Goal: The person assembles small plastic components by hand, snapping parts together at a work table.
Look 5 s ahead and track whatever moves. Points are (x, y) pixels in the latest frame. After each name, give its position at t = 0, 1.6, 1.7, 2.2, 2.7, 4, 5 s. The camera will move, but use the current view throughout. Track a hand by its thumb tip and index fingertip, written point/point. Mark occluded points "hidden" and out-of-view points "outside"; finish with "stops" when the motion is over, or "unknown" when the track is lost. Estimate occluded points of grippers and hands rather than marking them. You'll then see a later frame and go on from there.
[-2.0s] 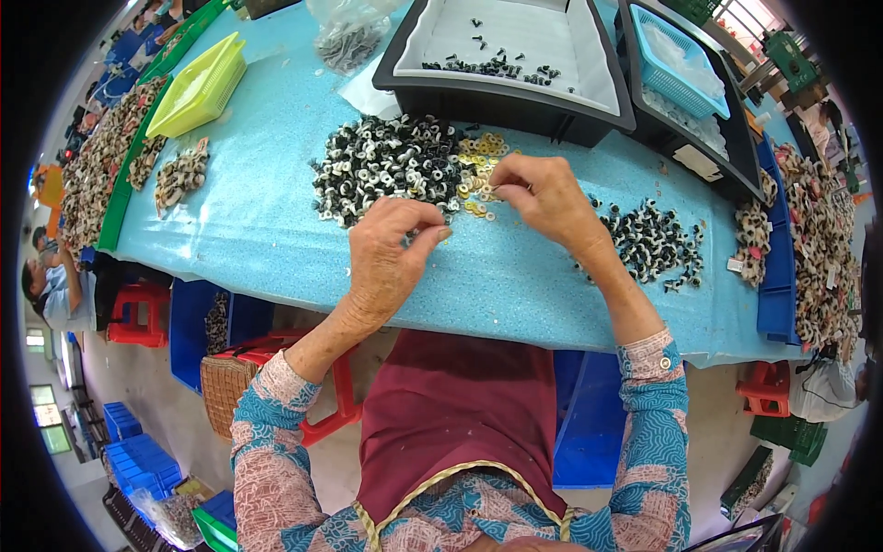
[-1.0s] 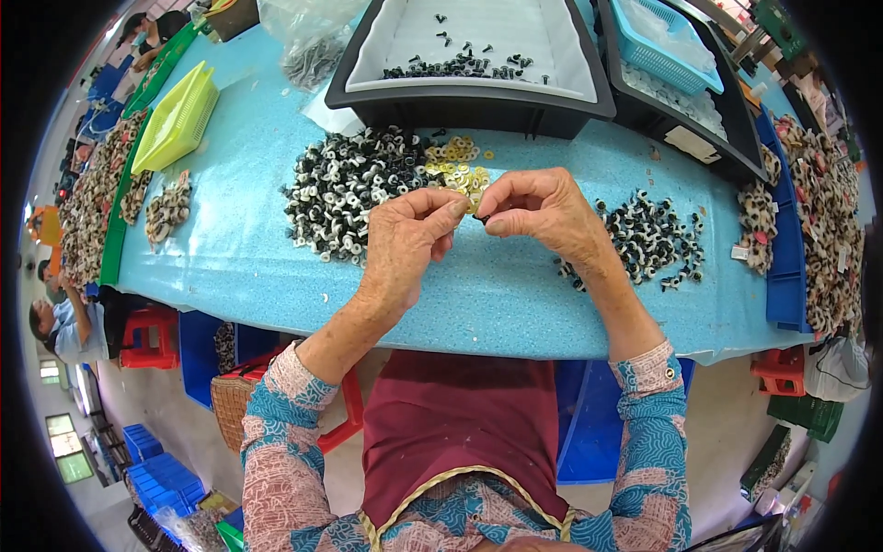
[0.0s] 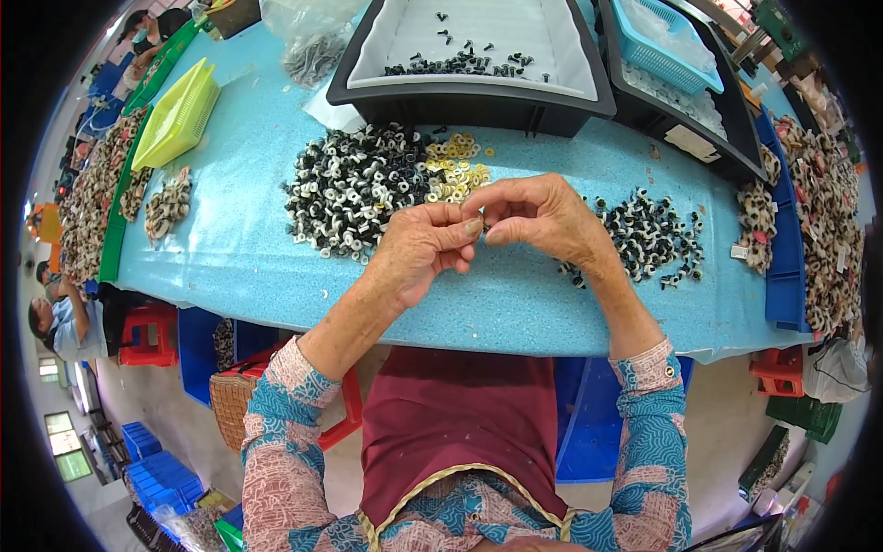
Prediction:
small black plastic peg: (484, 225) (468, 237) (467, 238) (468, 237) (467, 233) hidden hidden
left hand: (475, 220)/(481, 222) (456, 225)/(452, 226) (457, 226)/(454, 228) (454, 225)/(452, 227) (441, 220)/(444, 215) (391, 267)/(378, 259) (378, 251)/(380, 232)
right hand: (485, 238)/(472, 215) (472, 249)/(468, 226) (473, 250)/(468, 228) (474, 246)/(466, 223) (471, 242)/(458, 224) (489, 174)/(483, 168) (456, 197)/(450, 191)

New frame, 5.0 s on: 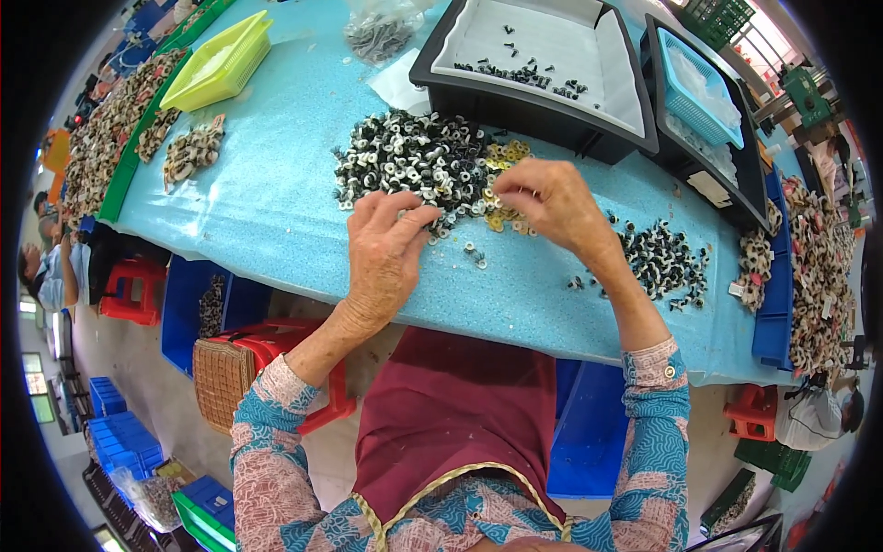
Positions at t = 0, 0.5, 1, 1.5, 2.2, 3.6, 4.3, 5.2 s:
small black plastic peg: hidden hidden hidden hidden hidden (567, 192) (554, 201) (555, 216)
pile of yellow washers: (505, 186) (505, 186) (505, 186) (522, 194) (502, 215) (567, 170) stops
left hand: (423, 235)/(433, 215) (450, 211)/(459, 177) (431, 214)/(445, 189) (511, 254)/(532, 215) (484, 258)/(495, 217) (521, 244)/(525, 237) (537, 185)/(539, 184) (550, 212)/(546, 207)
right hand: (507, 198)/(502, 191) (532, 147)/(516, 138) (478, 166)/(460, 157) (523, 166)/(498, 156) (527, 193)/(511, 176) (572, 190)/(564, 182) (565, 204)/(563, 193) (558, 222)/(553, 207)

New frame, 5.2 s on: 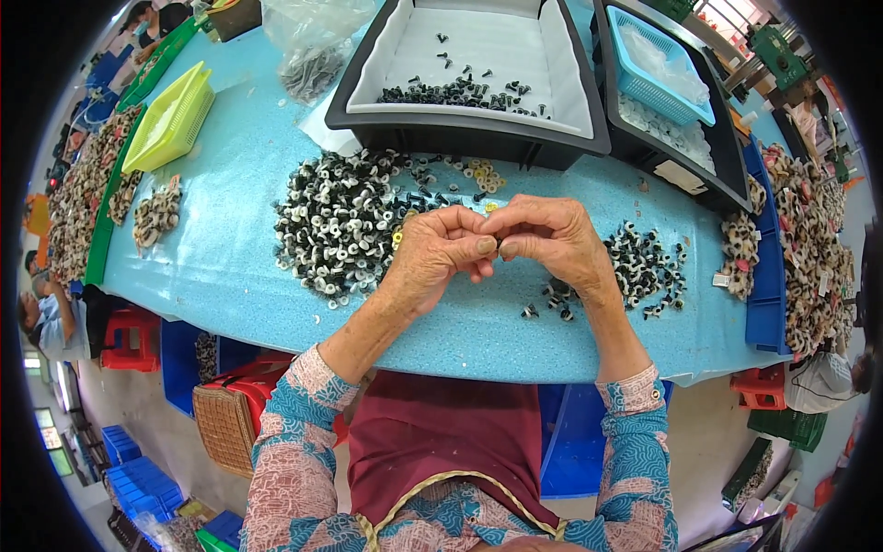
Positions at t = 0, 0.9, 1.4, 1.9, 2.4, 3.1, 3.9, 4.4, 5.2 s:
small black plastic peg: (497, 241) (531, 181) (526, 183) (531, 178) (502, 214) (493, 217) (476, 233) (493, 216) (535, 239)
pile of yellow washers: (480, 193) (480, 193) (473, 238) (449, 201) (449, 232) stops
left hand: (490, 238)/(488, 232) (450, 165)/(467, 154) (468, 217)/(468, 198) (483, 262)/(491, 223) (410, 256)/(409, 251) (443, 240)/(449, 228) (463, 228)/(462, 224) (448, 215)/(428, 190) (430, 190)/(418, 178)
right hand: (501, 248)/(493, 232) (533, 186)/(531, 176) (532, 192)/(529, 181) (536, 188)/(533, 178) (511, 219)/(505, 208) (502, 225)/(499, 213) (485, 241)/(479, 226) (499, 225)/(489, 206) (542, 243)/(530, 238)

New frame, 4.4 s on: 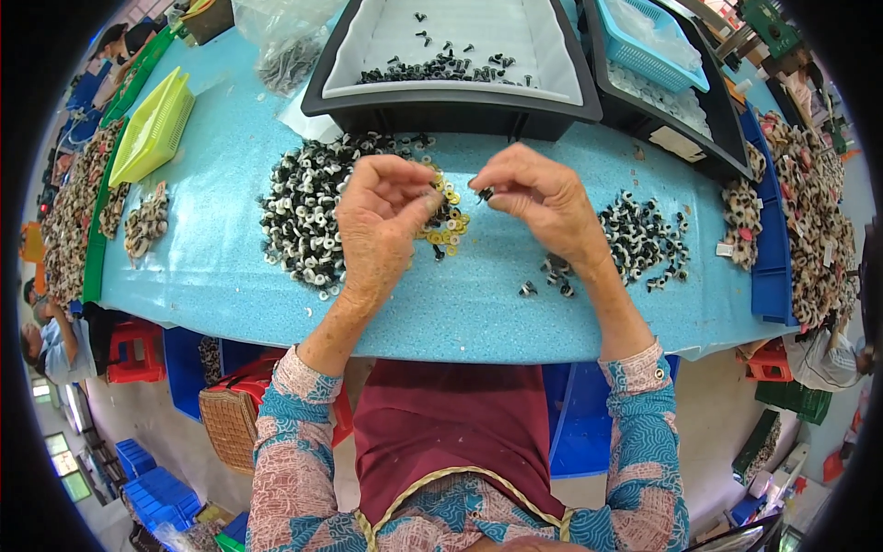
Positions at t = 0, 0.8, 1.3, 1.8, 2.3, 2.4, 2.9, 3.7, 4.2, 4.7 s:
small black plastic peg: (486, 193) (531, 214) hidden hidden hidden hidden hidden hidden hidden hidden
small black plastic peg: (439, 253) (439, 253) (439, 253) (463, 218) (488, 183) (488, 186) (477, 206) (458, 217) stops
left hand: (438, 195)/(415, 170) (418, 171)/(405, 159) (415, 166)/(403, 156) (392, 167)/(381, 156) (457, 250)/(459, 244) (456, 250)/(456, 246) (451, 208)/(444, 203) (440, 206)/(445, 194) (445, 211)/(447, 187) (445, 210)/(428, 157)
right hand: (492, 202)/(480, 183) (538, 219)/(525, 213) (573, 253)/(569, 244) (458, 251)/(450, 243) (498, 181)/(487, 171) (497, 183)/(484, 176) (486, 210)/(485, 200) (470, 221)/(465, 208) (471, 214)/(459, 189) (474, 206)/(468, 190)

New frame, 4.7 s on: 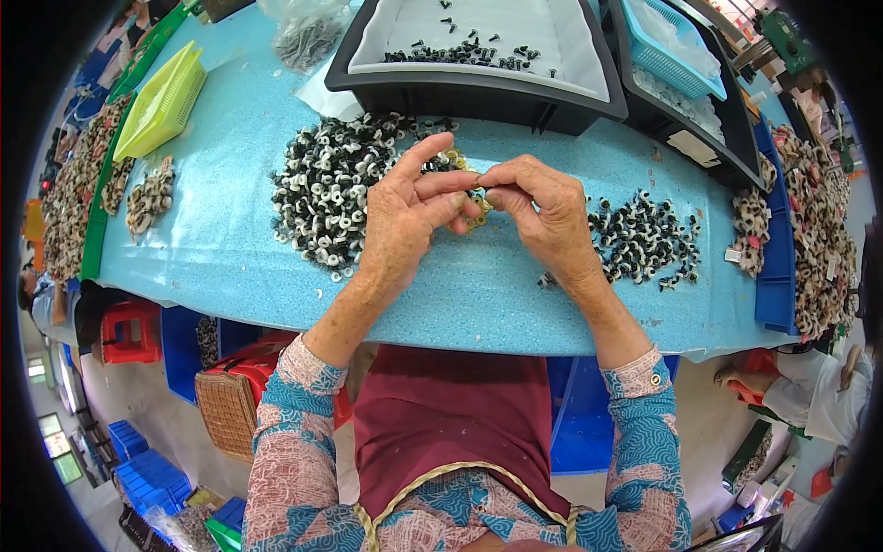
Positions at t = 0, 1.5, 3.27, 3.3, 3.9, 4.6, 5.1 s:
small black plastic peg: (480, 197) (473, 198) (508, 182) (506, 185) (478, 219) (457, 250) (476, 226)
left hand: (464, 195)/(447, 142) (455, 191)/(448, 158) (387, 201)/(390, 194) (381, 210)/(384, 203) (402, 252)/(403, 243) (438, 254)/(436, 248) (423, 273)/(404, 250)
right hand: (493, 193)/(488, 177) (485, 199)/(469, 184) (512, 180)/(502, 171) (510, 182)/(500, 173) (489, 218)/(477, 211) (466, 254)/(452, 232) (479, 229)/(472, 214)

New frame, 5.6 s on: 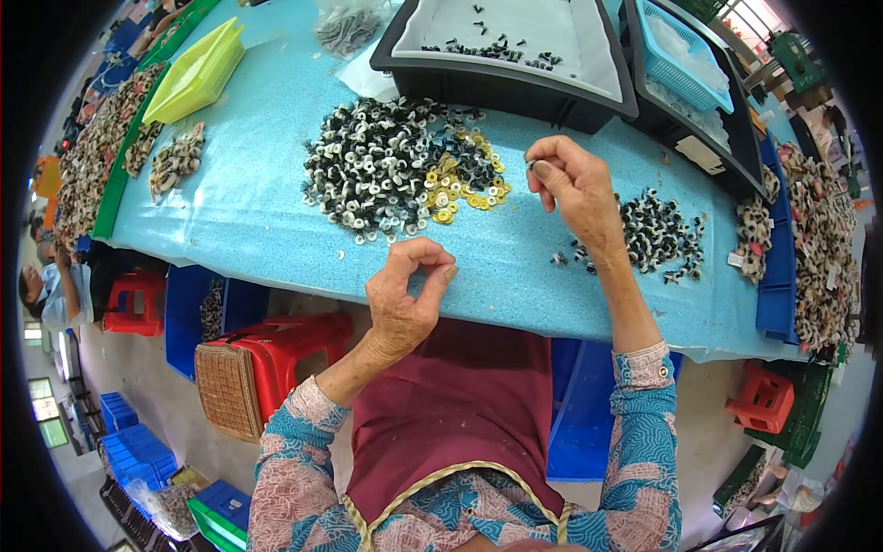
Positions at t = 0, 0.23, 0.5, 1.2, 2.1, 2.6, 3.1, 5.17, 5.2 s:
small black plastic peg: hidden hidden hidden hidden (507, 211) (516, 201) (484, 218) (506, 182) (506, 181)
left hand: (448, 269)/(436, 253) (447, 270)/(432, 254) (451, 274)/(433, 255) (433, 286)/(414, 265) (469, 227)/(473, 217) (468, 229)/(469, 223) (466, 225)/(463, 215) (501, 165)/(501, 169) (499, 164)/(501, 167)
right hand: (540, 170)/(530, 167) (537, 199)/(538, 200) (515, 164)/(514, 160) (509, 206)/(493, 188) (518, 215)/(520, 205) (525, 204)/(516, 192) (494, 225)/(485, 214) (513, 189)/(510, 166) (512, 191)/(508, 166)

